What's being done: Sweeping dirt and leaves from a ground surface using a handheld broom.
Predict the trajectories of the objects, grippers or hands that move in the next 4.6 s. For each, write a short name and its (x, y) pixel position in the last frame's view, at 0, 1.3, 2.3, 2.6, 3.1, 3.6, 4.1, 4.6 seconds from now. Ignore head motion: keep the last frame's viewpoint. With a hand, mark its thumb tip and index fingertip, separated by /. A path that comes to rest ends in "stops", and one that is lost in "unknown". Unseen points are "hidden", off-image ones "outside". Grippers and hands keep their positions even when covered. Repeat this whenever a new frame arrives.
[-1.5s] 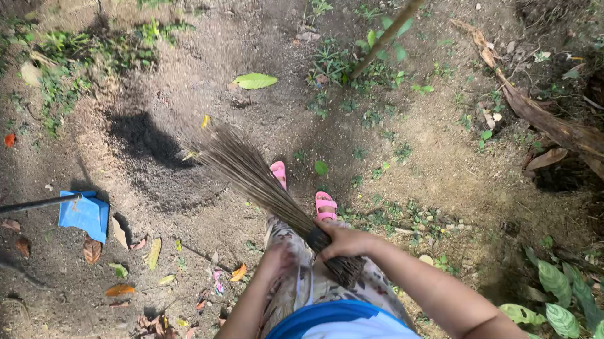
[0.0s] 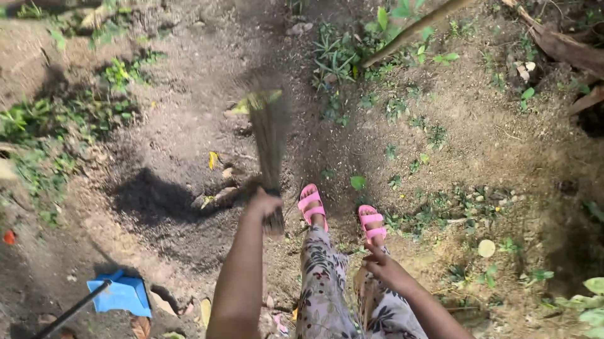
stick broom: (270, 160) (308, 234) (335, 184) (289, 210) (362, 162) (380, 234) (397, 187) (428, 312)
large light-green leaf: (257, 101) (358, 155) (346, 133) (352, 154) (348, 142) (391, 153) (361, 179) (341, 261)
left hand: (279, 211)/(259, 199) outside/(278, 303) (286, 258)/(292, 216) (251, 322)/(233, 261) (355, 219)/(341, 188) outside/(334, 286) outside/(376, 314) unknown
right hand: (365, 265)/(366, 244) (393, 272)/(392, 251) (391, 268)/(389, 251) (402, 273)/(400, 255) (405, 280)/(402, 264) (421, 283)/(411, 267) (416, 240)/(413, 211) outside/(455, 306)

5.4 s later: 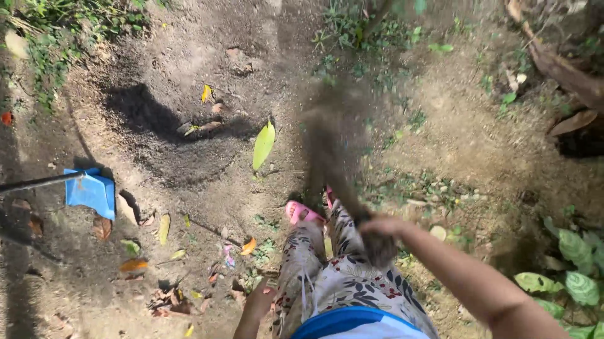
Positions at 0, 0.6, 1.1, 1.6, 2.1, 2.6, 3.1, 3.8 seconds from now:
stick broom: (345, 188) (336, 156) (232, 284) (200, 205) (149, 311) (146, 329) outside outside
left hand: (276, 290)/(270, 277) (288, 291)/(279, 279) (300, 307)/(293, 297) (287, 317)/(280, 306) (178, 331)/(199, 309) outside outside outside
right hand: (359, 230)/(360, 220) (362, 199)/(361, 187) (273, 304)/(281, 296) (220, 242)/(231, 225) (191, 338)/(196, 320) (216, 282)/(216, 257) (212, 283)/(210, 259) (293, 266)/(286, 246)

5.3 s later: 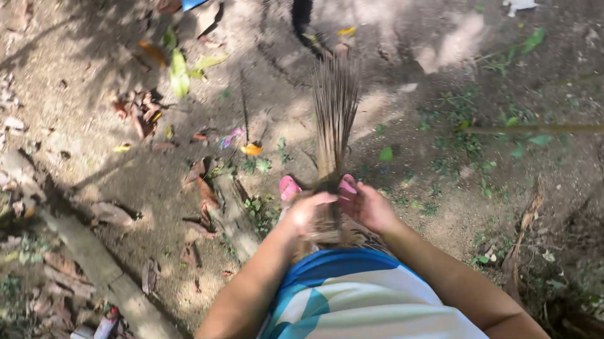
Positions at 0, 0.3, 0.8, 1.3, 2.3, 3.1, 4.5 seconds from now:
stick broom: (331, 151) (209, 217) (218, 230) (227, 194) (262, 142) (108, 85) (168, 234)
left hand: (329, 198)/(334, 197) (205, 241)/(214, 241) (199, 265)/(218, 262) (213, 241)/(220, 226) (240, 177)/(250, 184) (141, 130)/(152, 125) (194, 193)/(203, 198)
right hand: (360, 184)/(346, 184) (319, 181)/(309, 181) (294, 184)/(288, 184) (296, 192)/(288, 190) (303, 174)/(293, 174) (192, 103)/(197, 120) (192, 198)/(194, 207)

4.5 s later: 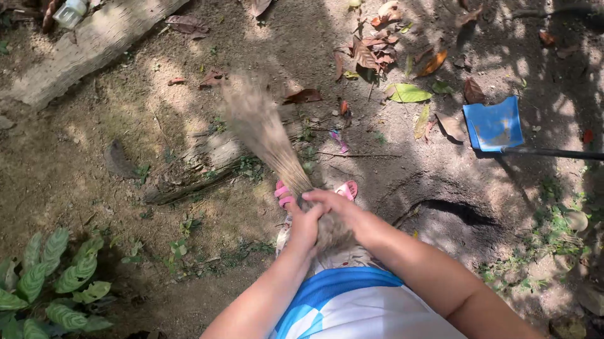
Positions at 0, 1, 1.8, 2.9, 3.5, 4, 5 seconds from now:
stick broom: (283, 160) (444, 177) (452, 126) (226, 81) (168, 20) outside outside
large light-green leaf: (409, 93) (409, 93) (421, 74) (432, 72) stops
left hand: (327, 202)/(314, 188) (355, 199)/(354, 195) (353, 176)/(353, 172) (235, 118)/(232, 117) (202, 24)/(209, 31) (300, 22)/(301, 23) (369, 20)/(358, 26)
right hand: (325, 206)/(313, 197) (471, 188)/(454, 194) (480, 146)/(452, 153) (281, 77)/(279, 75) (351, 76)/(347, 69) (418, 56)/(407, 58) (435, 57)/(415, 61)

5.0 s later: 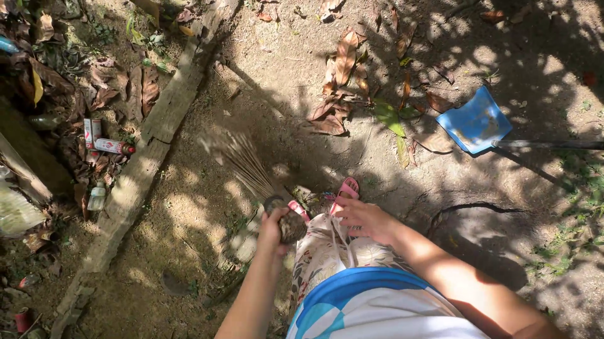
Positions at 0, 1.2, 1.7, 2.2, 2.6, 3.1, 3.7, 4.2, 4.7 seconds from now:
stick broom: (257, 181) (241, 96) (209, 70) (328, 32) (417, 172) (425, 168) (447, 208) (410, 122) (442, 34)
large light-green leaf: (388, 117) (388, 117) (388, 117) (388, 117) (388, 117) (388, 117) (388, 117) (458, 64) hidden
left hand: (286, 210)/(283, 205) (254, 113)/(261, 114) (239, 84)/(241, 87) (308, 94)/(314, 81) (377, 178)/(373, 191) (412, 148)/(412, 159) (426, 197)/(415, 208) (367, 136)/(371, 136) (414, 33)/(424, 44)
right hand: (349, 207)/(340, 201) (355, 135)/(342, 136) (334, 119)/(323, 120) (358, 148)/(345, 143) (371, 199)/(363, 185) (369, 264)/(363, 246) (364, 267)/(360, 249) (360, 228)/(356, 212) (344, 218)/(340, 204)

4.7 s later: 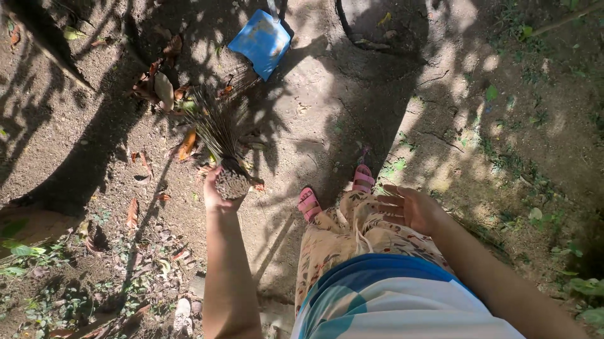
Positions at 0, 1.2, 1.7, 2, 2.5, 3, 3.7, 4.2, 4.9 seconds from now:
stick broom: (219, 146) (239, 252) (198, 210) (215, 199) (210, 194) (207, 133) (213, 211) (265, 328) outside
left hand: (224, 172)/(228, 154) (215, 284)/(229, 278) (190, 271)/(204, 258) (211, 261)/(218, 249) (203, 232)/(223, 222) (186, 154)/(207, 144) (244, 224)/(244, 210) (301, 319)/(293, 302) outside/(365, 335)
right hand: (399, 185)/(383, 185) (351, 195)/(339, 193) (350, 193)/(338, 191) (331, 195)/(320, 192) (289, 156)/(282, 160) (278, 90)/(271, 102) (233, 215)/(250, 223) (299, 301)/(311, 302) (304, 336)/(317, 328)

